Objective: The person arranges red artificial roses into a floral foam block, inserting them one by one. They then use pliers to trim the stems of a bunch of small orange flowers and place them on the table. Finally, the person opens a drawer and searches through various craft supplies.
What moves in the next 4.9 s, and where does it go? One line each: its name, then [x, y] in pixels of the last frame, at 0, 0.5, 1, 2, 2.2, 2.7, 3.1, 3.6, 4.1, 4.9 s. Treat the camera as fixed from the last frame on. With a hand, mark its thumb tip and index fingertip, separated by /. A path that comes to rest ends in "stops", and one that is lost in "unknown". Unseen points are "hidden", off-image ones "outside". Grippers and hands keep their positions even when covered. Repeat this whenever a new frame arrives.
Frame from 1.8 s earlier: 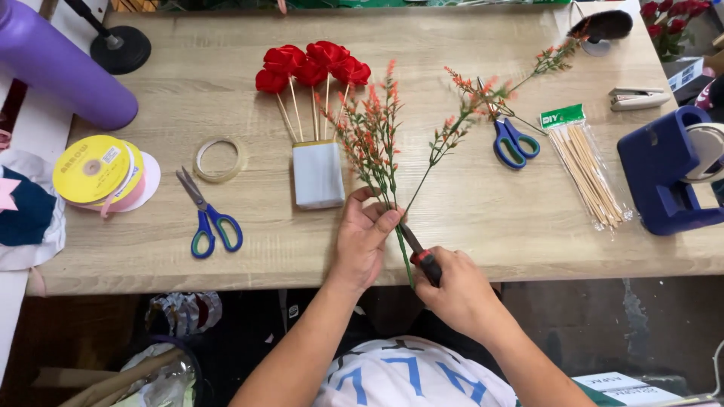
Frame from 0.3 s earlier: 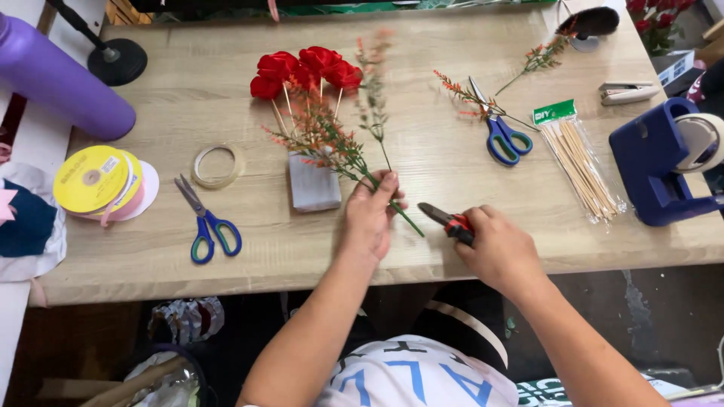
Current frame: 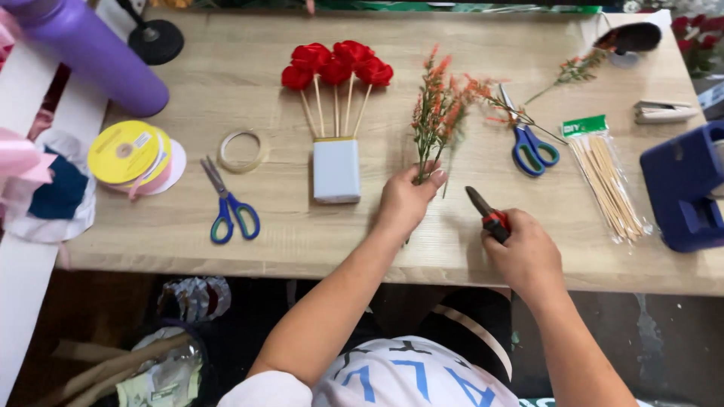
bunch of small orange flowers: [433, 130] [238, 106] [188, 123] stops
red and black pliers: [490, 217] [506, 205] [512, 208] [490, 214] [490, 214] [490, 214] [490, 214] hidden hidden hidden
long-stemmed orange flower branch: [455, 122] [466, 136] [466, 136] [466, 136] [466, 136] [466, 136] [466, 136] hidden hidden hidden
wooden drawer: hidden hidden hidden hidden hidden hidden [192, 296] [192, 314] stops
small purple and white packet: hidden hidden hidden hidden hidden hidden hidden [157, 303] [183, 292] [143, 209]
left hand: [443, 172]/[436, 165] [252, 169]/[257, 182] [179, 171]/[158, 151] [171, 266]/[177, 261] [195, 264]/[196, 262] [197, 269]/[198, 274] [184, 312]/[187, 317] [132, 315]/[129, 313] [165, 306]/[173, 310] [140, 214]/[128, 209]
right hand: [486, 238]/[494, 219] [505, 220]/[522, 200] [513, 229]/[536, 197] [505, 236]/[504, 218] [488, 235]/[485, 218] [472, 242]/[467, 230] [447, 238]/[443, 230] stops

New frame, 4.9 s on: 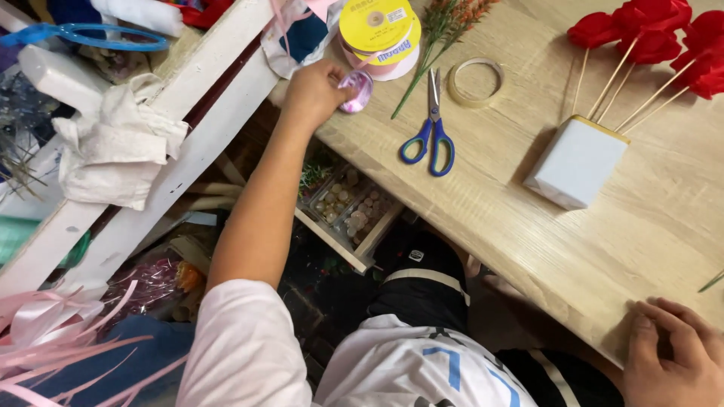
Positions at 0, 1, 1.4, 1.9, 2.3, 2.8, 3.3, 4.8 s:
small orange flower sprig: hidden hidden hidden hidden [307, 169] [309, 176] [496, 99] [527, 84]
left hand: [355, 94]/[347, 84] [304, 189]/[304, 193] [295, 172]/[294, 169] [288, 172]/[298, 165] [294, 168]/[299, 164] [309, 183]/[307, 167] [302, 159]/[307, 147] [316, 169]/[314, 164]
right hand: [647, 313]/[642, 307] [646, 315]/[638, 308] [644, 313]/[638, 306] [656, 313]/[651, 300] [409, 233]/[398, 220] [320, 188]/[319, 185] [492, 128]/[508, 100] [406, 222]/[397, 214]

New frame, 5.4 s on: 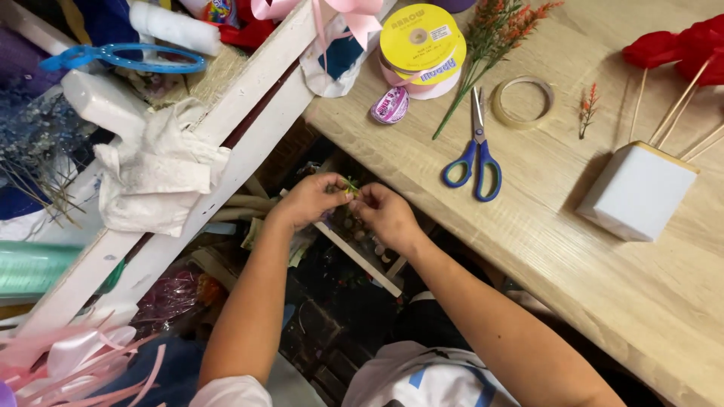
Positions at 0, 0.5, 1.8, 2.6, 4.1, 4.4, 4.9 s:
small orange and green sprig: [353, 190] [361, 192] [613, 122] stops
slender orange flower sprig: hidden hidden hidden hidden hidden [377, 208] [488, 170]
left hand: [353, 195]/[350, 191] [346, 190]/[341, 189] [341, 193]/[339, 194] [343, 191]/[341, 192] [328, 166]/[331, 168] [329, 165]/[331, 164] [335, 178]/[333, 168]
right hand: [349, 210]/[352, 205] [367, 200]/[361, 201] [515, 159]/[507, 147] [497, 286]/[488, 276] [363, 178]/[362, 181] [388, 200]/[380, 199] [514, 152]/[511, 146]

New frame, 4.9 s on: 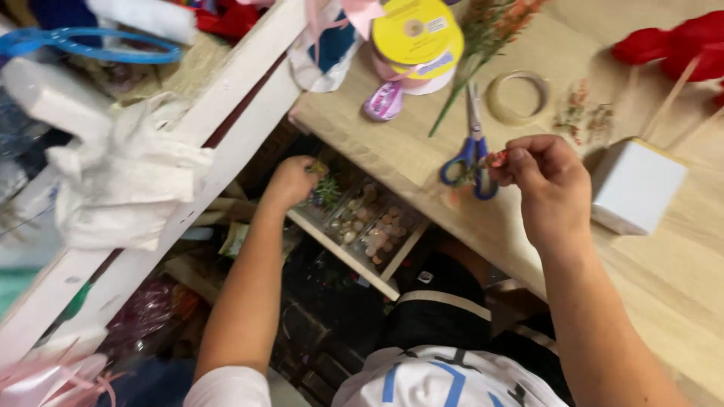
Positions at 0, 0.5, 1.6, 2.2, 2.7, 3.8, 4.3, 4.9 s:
slender orange flower sprig: [481, 167] [517, 133] [549, 125] stops
right hand: [514, 150]/[510, 144] [576, 111]/[577, 114] [346, 189]/[341, 175] [357, 169]/[360, 160] [357, 164]/[357, 159] [562, 147]/[581, 119] [359, 222]/[348, 204] [375, 231]/[372, 225]

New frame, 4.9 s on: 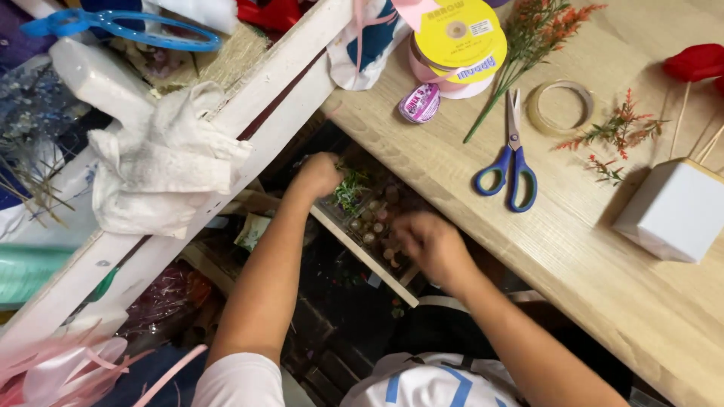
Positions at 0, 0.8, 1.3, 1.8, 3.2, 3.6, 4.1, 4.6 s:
clump of green and yellow foliage: [350, 190] [342, 175] [346, 168] [345, 174] hidden hidden [352, 196] hidden
small orange flower sprig: hidden hidden hidden hidden [370, 189] [370, 185] [562, 173] [596, 148]
left hand: [343, 173]/[338, 166] [336, 154]/[330, 149] [333, 150]/[332, 147] [335, 159]/[332, 152] [365, 194]/[366, 184] [364, 191]/[365, 183] [353, 193]/[355, 181] [351, 190]/[352, 197]
right hand: [398, 236]/[395, 229] [370, 213]/[369, 198] [372, 194]/[369, 190] [390, 173]/[384, 172] [389, 184]/[383, 180] [386, 182]/[383, 178] [587, 179]/[569, 173] [462, 236]/[448, 227]

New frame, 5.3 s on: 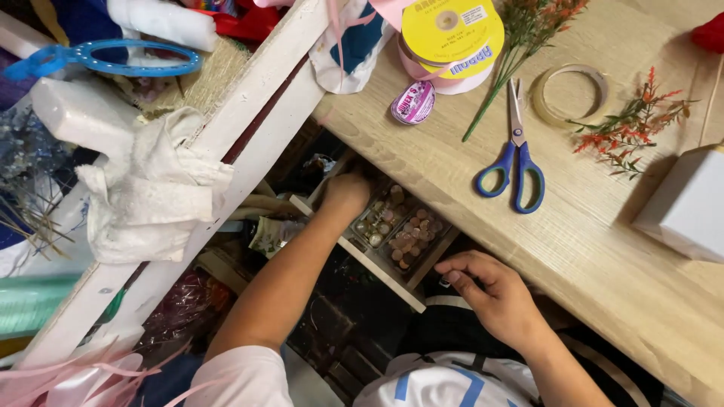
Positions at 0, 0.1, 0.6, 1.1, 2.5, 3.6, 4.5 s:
clump of green and yellow foliage: hidden hidden hidden [357, 211] [361, 189] [356, 191] [350, 189]
small orange and green sprig: hidden hidden hidden [369, 196] [596, 121] stops
left hand: [364, 192]/[369, 191] [359, 193]/[363, 195] [357, 193]/[358, 198] [366, 193]/[362, 186] [329, 199]/[334, 206] [336, 193]/[334, 193] [346, 176]/[348, 170]
right hand: [450, 274]/[437, 270] [453, 276]/[439, 271] [463, 284]/[449, 279] [388, 220]/[388, 202] [477, 235]/[464, 225] [385, 218]/[379, 211] [359, 200]/[359, 193]

